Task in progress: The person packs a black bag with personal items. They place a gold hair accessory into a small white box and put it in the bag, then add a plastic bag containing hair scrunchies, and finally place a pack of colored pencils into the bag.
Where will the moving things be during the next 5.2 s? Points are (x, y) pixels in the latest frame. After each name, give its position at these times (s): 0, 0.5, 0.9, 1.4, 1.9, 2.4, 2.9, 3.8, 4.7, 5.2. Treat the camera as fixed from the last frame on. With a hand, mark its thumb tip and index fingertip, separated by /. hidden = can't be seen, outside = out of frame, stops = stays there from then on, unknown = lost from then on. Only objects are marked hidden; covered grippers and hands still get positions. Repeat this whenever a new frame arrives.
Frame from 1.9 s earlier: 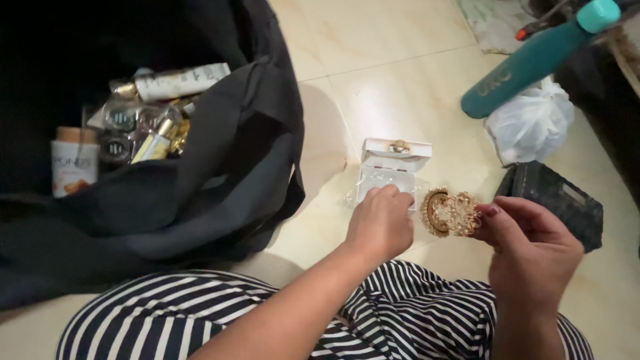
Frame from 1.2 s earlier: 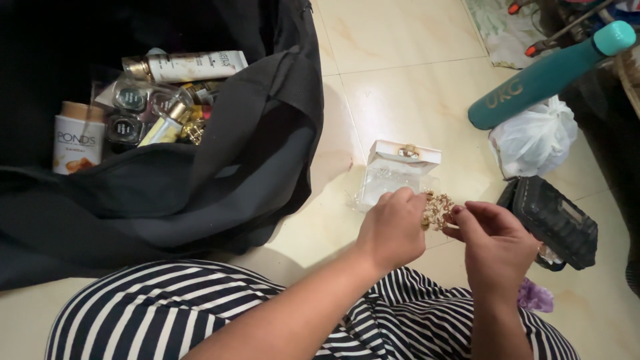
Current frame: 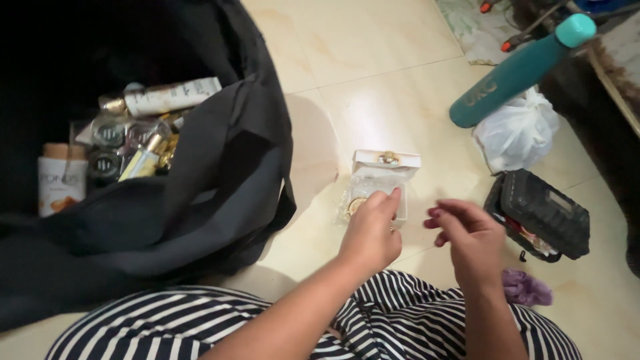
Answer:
gold beaded ornament: (403, 225) (395, 236) (396, 239) (409, 224) (399, 217) (414, 228) (461, 230) (466, 225) (425, 215) (402, 220)
gold beaded ornament: (357, 208) (370, 215) (380, 221) (393, 228) (394, 220) hidden hidden (367, 196) (383, 205) (371, 231)
clear plastic pouch: (362, 203) (376, 207) (392, 230) (402, 239) (392, 226) (402, 220) (393, 207) (380, 195) (389, 202) (384, 229)
left hand: (390, 230)/(399, 191) (400, 243)/(402, 177) (399, 248)/(400, 196) (394, 225)/(395, 202) (383, 204)/(385, 188) (394, 220)/(401, 216) (409, 214)/(414, 222) (400, 227)/(405, 206) (413, 235)/(417, 197) (430, 262)/(445, 233)
right hand: (439, 214)/(436, 202) (403, 243)/(395, 224) (404, 238)/(401, 216) (433, 232)/(432, 210) (415, 252)/(418, 219) (432, 244)/(442, 227) (482, 232)/(486, 221) (489, 226)/(499, 208) (435, 220)/(441, 209) (430, 228)/(425, 219)

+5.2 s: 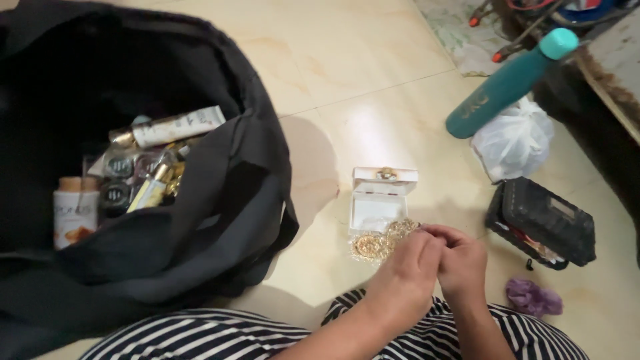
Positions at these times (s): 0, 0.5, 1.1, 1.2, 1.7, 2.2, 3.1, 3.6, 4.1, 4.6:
gold beaded ornament: (399, 232) (383, 242) (408, 229) (414, 227) (446, 244) (477, 243) (441, 256) (437, 255) (439, 257) (435, 262)
gold beaded ornament: (368, 246) (367, 249) (384, 243) (393, 239) (407, 244) (420, 246) (422, 259) (423, 260) (426, 261) (424, 267)
clear plastic pouch: (381, 243) (381, 247) (406, 235) (415, 231) (436, 237) (453, 238) (466, 249) (468, 251) (468, 248) (452, 247)
left hand: (427, 273)/(439, 244) (356, 237)/(338, 226) (380, 226)/(387, 223) (384, 222)/(397, 217) (383, 210)/(414, 212) (416, 227)/(430, 217) (414, 220)/(447, 222) (416, 217)/(450, 222) (424, 224)/(451, 224) (432, 229)/(455, 229)
right hand: (426, 238)/(421, 229) (404, 244)/(404, 235) (430, 232)/(429, 227) (439, 237)/(441, 230) (483, 255)/(478, 243) (514, 234)/(492, 234) (474, 262)/(463, 238) (473, 264)/(461, 236) (469, 254)/(467, 240) (448, 256)/(478, 233)

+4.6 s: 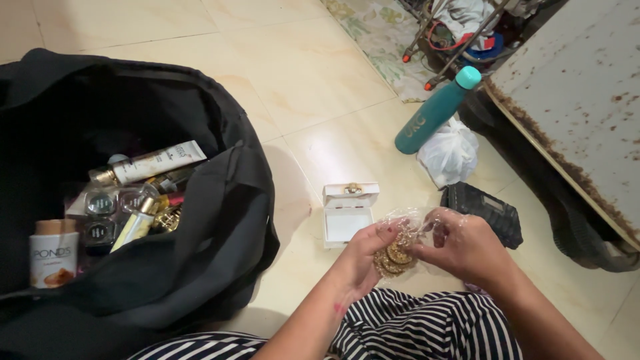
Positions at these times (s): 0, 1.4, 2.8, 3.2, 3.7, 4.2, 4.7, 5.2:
gold beaded ornament: (398, 254) (402, 242) (418, 258) (420, 262) (445, 255) (400, 262) (403, 259) (394, 247)
clear plastic pouch: (410, 240) (414, 219) (423, 247) (427, 250) (447, 248) (417, 261) (422, 267) (419, 235)
left hand: (393, 226)/(411, 225) (384, 228)/(388, 225) (381, 245)/(382, 247) (382, 250)/(382, 245) (394, 254)/(382, 235) (400, 252)/(404, 246) (405, 251)/(407, 246) (393, 239)/(393, 225)
right hand: (408, 248)/(429, 227) (461, 222)/(444, 223) (464, 218)/(462, 210) (477, 215)/(473, 214) (478, 217)/(475, 216) (430, 221)/(426, 212) (408, 219)/(409, 217) (497, 187)/(493, 184)

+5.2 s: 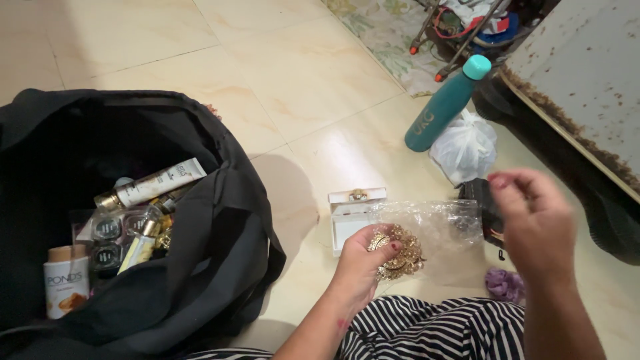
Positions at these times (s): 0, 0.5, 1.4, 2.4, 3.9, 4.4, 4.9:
gold beaded ornament: (399, 252) (396, 251) (393, 252) (382, 253) (384, 246) (395, 251) (405, 270)
clear plastic pouch: (425, 238) (418, 239) (415, 241) (403, 245) (403, 232) (399, 233) (397, 258)
left hand: (397, 244)/(397, 228) (394, 245)/(393, 229) (374, 237)/(385, 233) (367, 235)/(376, 231) (360, 229)/(371, 222) (378, 241)/(375, 230) (381, 242)/(374, 233)
right hand: (501, 184)/(497, 181) (470, 231)/(466, 229) (481, 233)/(463, 231) (451, 257)/(435, 238) (444, 241)/(438, 228) (431, 234)/(419, 231) (422, 227)/(429, 217)

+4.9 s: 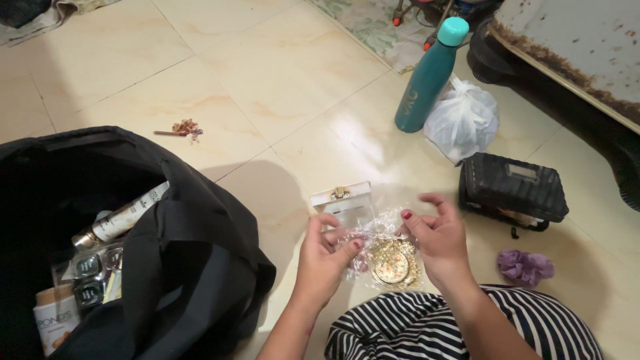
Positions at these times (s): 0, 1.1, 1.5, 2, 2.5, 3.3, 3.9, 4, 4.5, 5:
small white jewelry box: (343, 205) (343, 205) (343, 205) (343, 205) (343, 205) (343, 205) (349, 218) (350, 219) (360, 241) (354, 225)
gold beaded ornament: (393, 262) (380, 250) (374, 252) (370, 239) (357, 226) (353, 231) (360, 234) (360, 234) (354, 251) (351, 238)
clear plastic pouch: (383, 250) (369, 250) (364, 253) (360, 241) (350, 227) (351, 231) (357, 233) (357, 233) (353, 251) (350, 237)
left hand: (356, 239)/(348, 230) (354, 249)/(347, 246) (339, 242)/(343, 245) (346, 256)/(345, 251) (331, 239)/(321, 229) (333, 239)/(332, 226) (334, 240)/(320, 234) (336, 240)/(319, 236) (333, 236)/(338, 232) (322, 217)/(335, 207)
right hand: (407, 214)/(414, 201) (390, 242)/(384, 229) (386, 236)/(380, 234) (385, 237)/(380, 222) (371, 220)/(377, 206) (377, 235)/(360, 226) (368, 204)/(374, 190) (370, 204)/(377, 191) (379, 209)/(382, 194) (382, 211)/(372, 185)

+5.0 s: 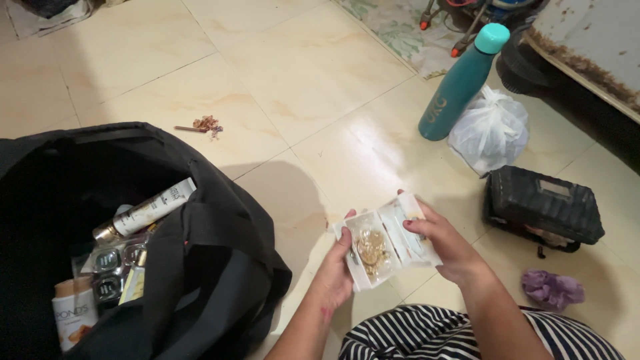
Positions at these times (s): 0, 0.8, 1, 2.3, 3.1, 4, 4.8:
small white jewelry box: (389, 243) (371, 248) (372, 249) (360, 227) (382, 235) (387, 251) (380, 250)
left hand: (344, 227)/(356, 217) (349, 219)/(354, 205) (349, 220)/(354, 206) (351, 215)/(335, 206) (370, 252)/(350, 200) (360, 257)/(372, 206) (325, 221)/(355, 223)
right hand: (408, 225)/(397, 196) (378, 232)/(380, 199) (378, 231)/(379, 200) (364, 257)/(361, 244) (394, 243)/(388, 211) (385, 238)/(393, 194) (388, 236)/(374, 232)

